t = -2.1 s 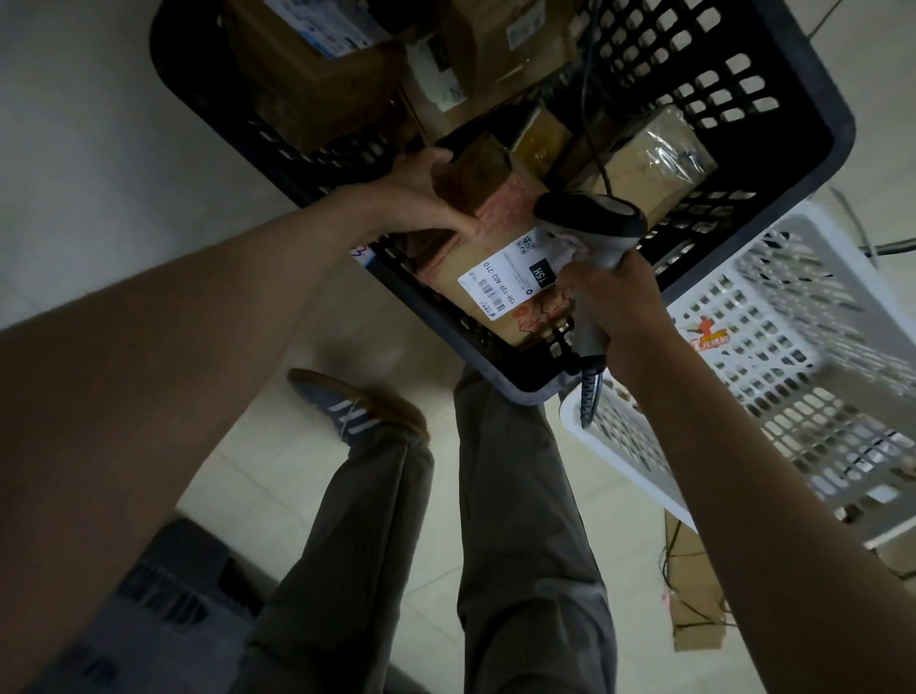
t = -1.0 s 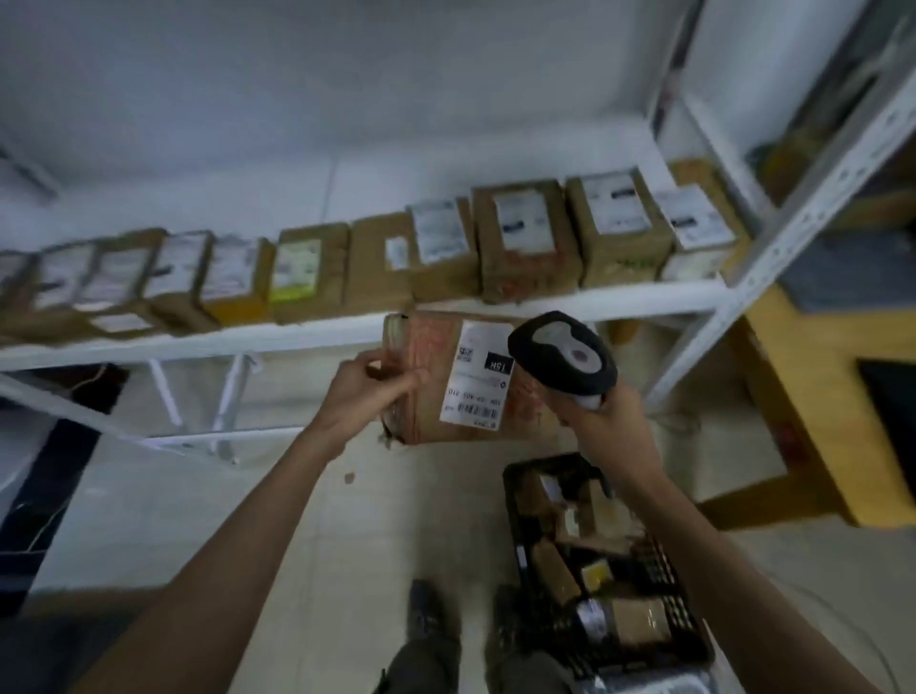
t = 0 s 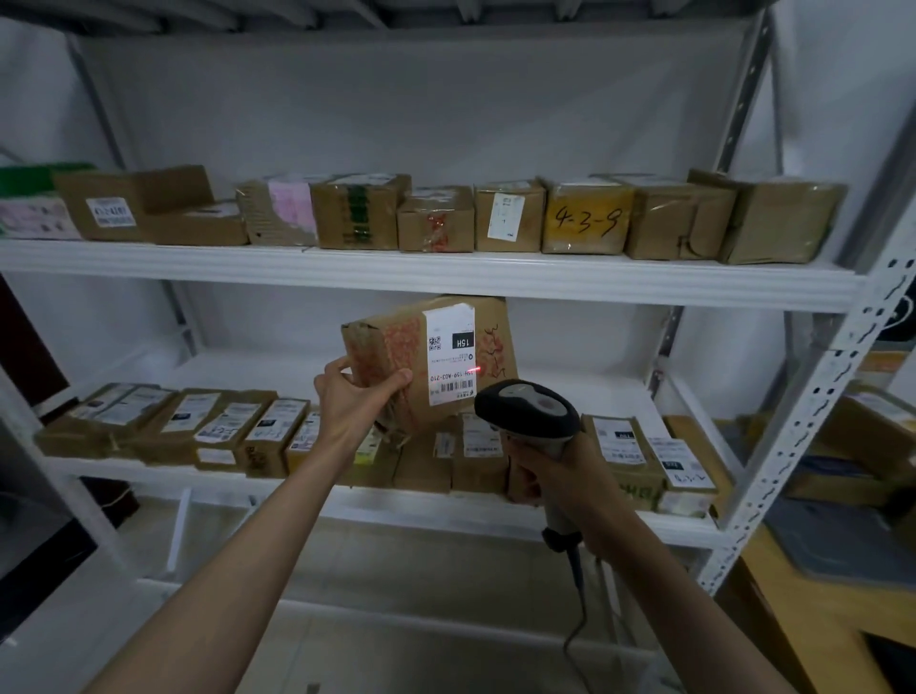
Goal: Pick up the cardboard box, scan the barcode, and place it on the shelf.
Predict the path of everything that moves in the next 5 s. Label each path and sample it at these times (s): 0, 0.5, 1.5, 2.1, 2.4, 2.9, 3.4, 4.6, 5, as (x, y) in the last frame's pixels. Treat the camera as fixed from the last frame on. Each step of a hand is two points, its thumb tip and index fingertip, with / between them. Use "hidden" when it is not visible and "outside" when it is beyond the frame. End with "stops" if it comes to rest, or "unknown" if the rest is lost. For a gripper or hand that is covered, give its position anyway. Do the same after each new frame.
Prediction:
handheld barcode scanner: (534, 429) (565, 406) (271, 118) outside outside (30, 61) (64, 56) (83, 108) (90, 119)
cardboard box with red print: (431, 362) (436, 372) (126, 155) outside outside outside outside outside outside
left hand: (412, 371)/(358, 357) (404, 378)/(355, 363) (43, 158)/(97, 217) outside outside outside outside outside outside
right hand: (513, 445)/(514, 442) (540, 421)/(545, 403) (214, 128)/(248, 94) outside outside outside (13, 54)/(30, 42) (39, 109)/(52, 101) (48, 119)/(62, 112)

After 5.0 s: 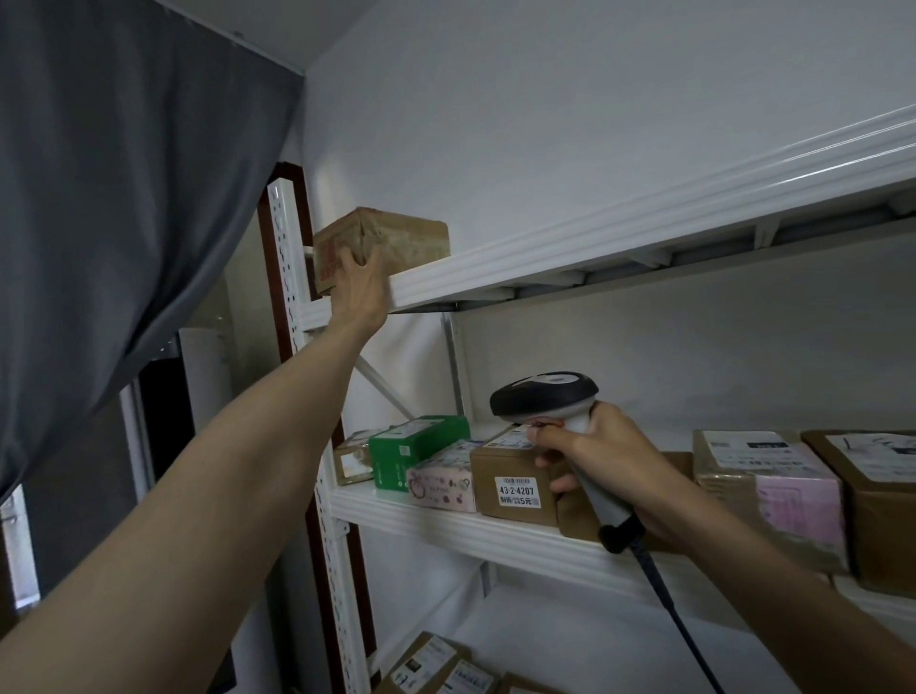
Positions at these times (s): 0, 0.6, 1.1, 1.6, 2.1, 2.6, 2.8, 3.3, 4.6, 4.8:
handheld barcode scanner: (558, 421) (557, 426) (558, 430) (551, 434) (551, 440) (561, 442) (576, 470) outside hidden hidden
left hand: (374, 289)/(378, 250) (383, 304)/(387, 269) (379, 307)/(376, 273) (355, 320)/(368, 258) (351, 302)/(374, 262) (353, 335)/(351, 282) (379, 392)/(357, 349) (549, 665)/(537, 611) unknown
right hand: (525, 428)/(528, 414) (526, 437)/(526, 421) (527, 440)/(526, 424) (520, 446)/(518, 428) (518, 452)/(519, 434) (530, 457)/(529, 449) (546, 484)/(540, 474) outside unknown

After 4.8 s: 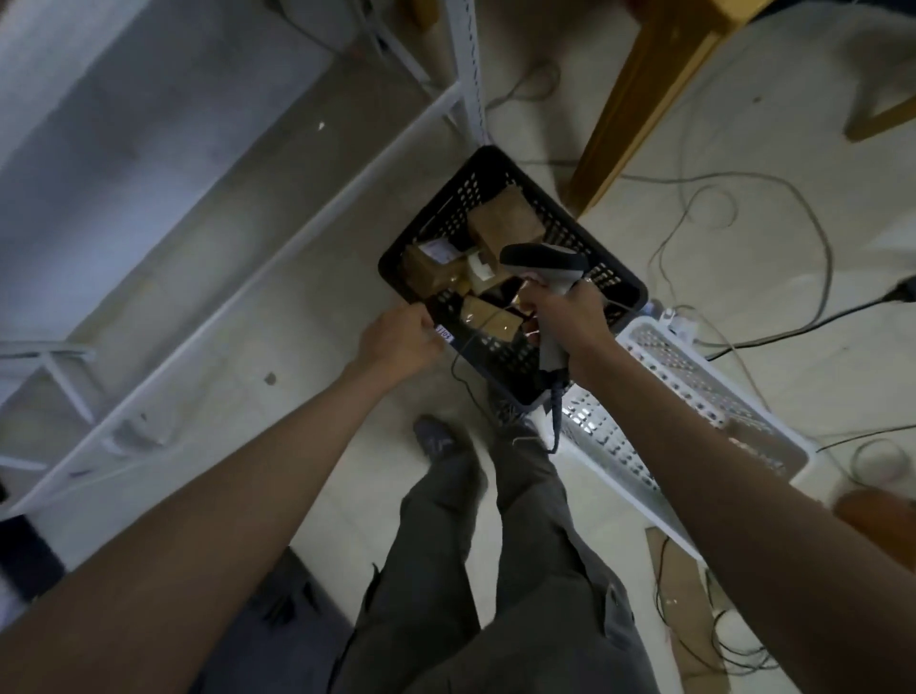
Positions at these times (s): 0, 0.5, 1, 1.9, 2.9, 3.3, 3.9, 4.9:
handheld barcode scanner: (547, 282) (490, 283) (483, 295) (494, 301) (225, 465) outside hidden hidden
cardboard box marked 2-1-5: (432, 266) (432, 266) (440, 260) (428, 263) (83, 537) outside hidden hidden
left hand: (439, 338)/(429, 327) (436, 295)/(416, 266) (446, 283)/(420, 250) (443, 307)/(401, 276) (125, 566)/(63, 584) outside unknown
right hand: (524, 294)/(526, 292) (476, 285)/(475, 290) (469, 297)/(471, 302) (475, 303)/(472, 302) (196, 515)/(194, 466) outside unknown

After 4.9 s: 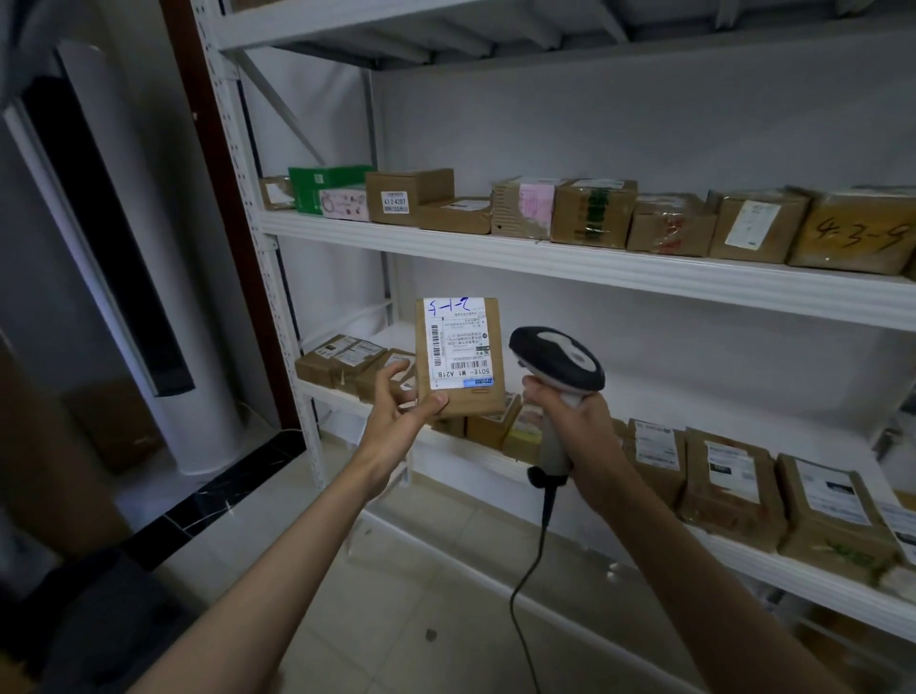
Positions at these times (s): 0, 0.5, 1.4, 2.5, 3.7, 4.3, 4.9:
handheld barcode scanner: (555, 378) (507, 304) (464, 119) (454, 126) (451, 141) (467, 194) (644, 445)
cardboard box marked 2-1-5: (461, 355) (437, 276) (322, 22) outside outside outside hidden
left hand: (443, 393)/(410, 361) (422, 304)/(386, 295) (346, 59)/(248, 22) outside outside (372, 113)/(366, 98) (571, 437)/(577, 438)
right hand: (524, 385)/(534, 366) (476, 314)/(482, 298) (439, 129)/(446, 120) (431, 134)/(437, 124) (430, 149)/(436, 141) (444, 205)/(449, 193) (617, 452)/(615, 443)

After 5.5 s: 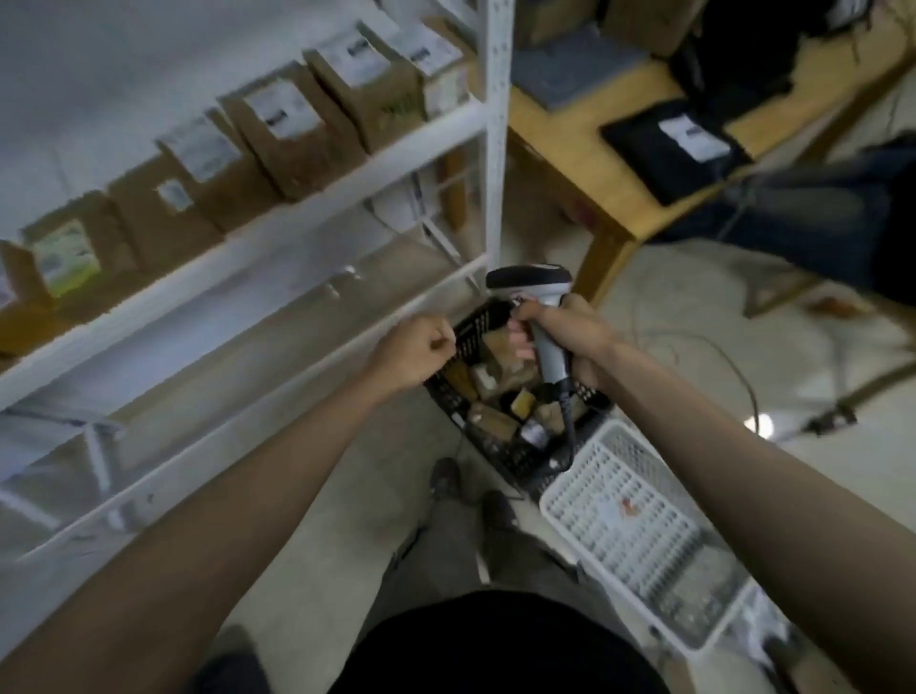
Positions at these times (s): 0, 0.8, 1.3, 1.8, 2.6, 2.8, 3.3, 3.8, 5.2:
handheld barcode scanner: (535, 302) (529, 427) (521, 435) (522, 436) (533, 412) (539, 393) (522, 349) (428, 337) outside
cardboard box marked 2-3-1: (492, 422) (492, 422) (492, 422) (495, 431) (488, 376) (479, 360) (452, 355) (356, 365) outside
left hand: (449, 345)/(454, 352) (484, 415)/(485, 413) (479, 422)/(483, 410) (477, 430)/(487, 413) (476, 399)/(465, 365) (474, 386)/(455, 351) (461, 362)/(424, 354) (362, 380)/(330, 385) outside
right hand: (516, 318)/(511, 313) (518, 430)/(516, 431) (509, 435)/(507, 437) (511, 433)/(508, 434) (520, 409)/(518, 412) (525, 393)/(522, 397) (504, 353)/(502, 356) (411, 353)/(409, 352) outside

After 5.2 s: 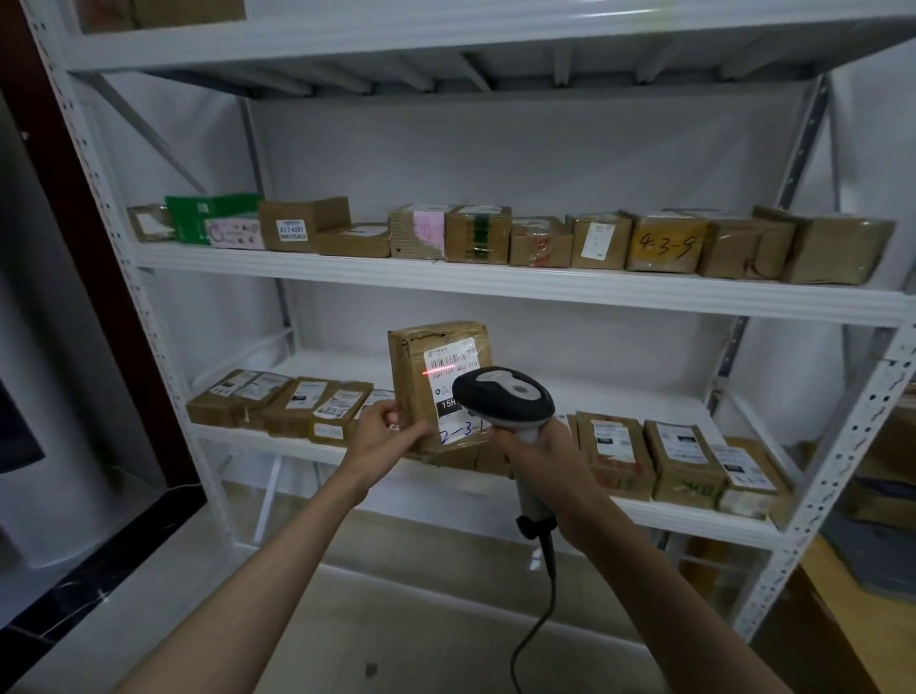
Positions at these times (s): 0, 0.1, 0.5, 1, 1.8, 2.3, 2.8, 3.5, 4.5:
handheld barcode scanner: (510, 415) (513, 412) (534, 394) (492, 305) (365, 193) (331, 123) (338, 134) (336, 141) (422, 199)
cardboard box marked 2-3-1: (442, 386) (443, 386) (445, 377) (392, 294) (293, 159) (222, 35) outside outside (239, 9)
left hand: (434, 421)/(418, 407) (437, 421)/(418, 406) (432, 412)/(416, 400) (358, 325)/(360, 331) (345, 236)/(224, 172) (264, 86)/(159, 37) outside (254, 9)/outside (342, 131)/(336, 127)
right hand: (488, 429)/(495, 419) (493, 428)/(498, 422) (511, 413)/(518, 398) (464, 315)/(474, 290) (337, 209)/(340, 182) (304, 127)/(308, 120) (315, 138)/(319, 129) (316, 144)/(316, 133) (402, 207)/(403, 202)

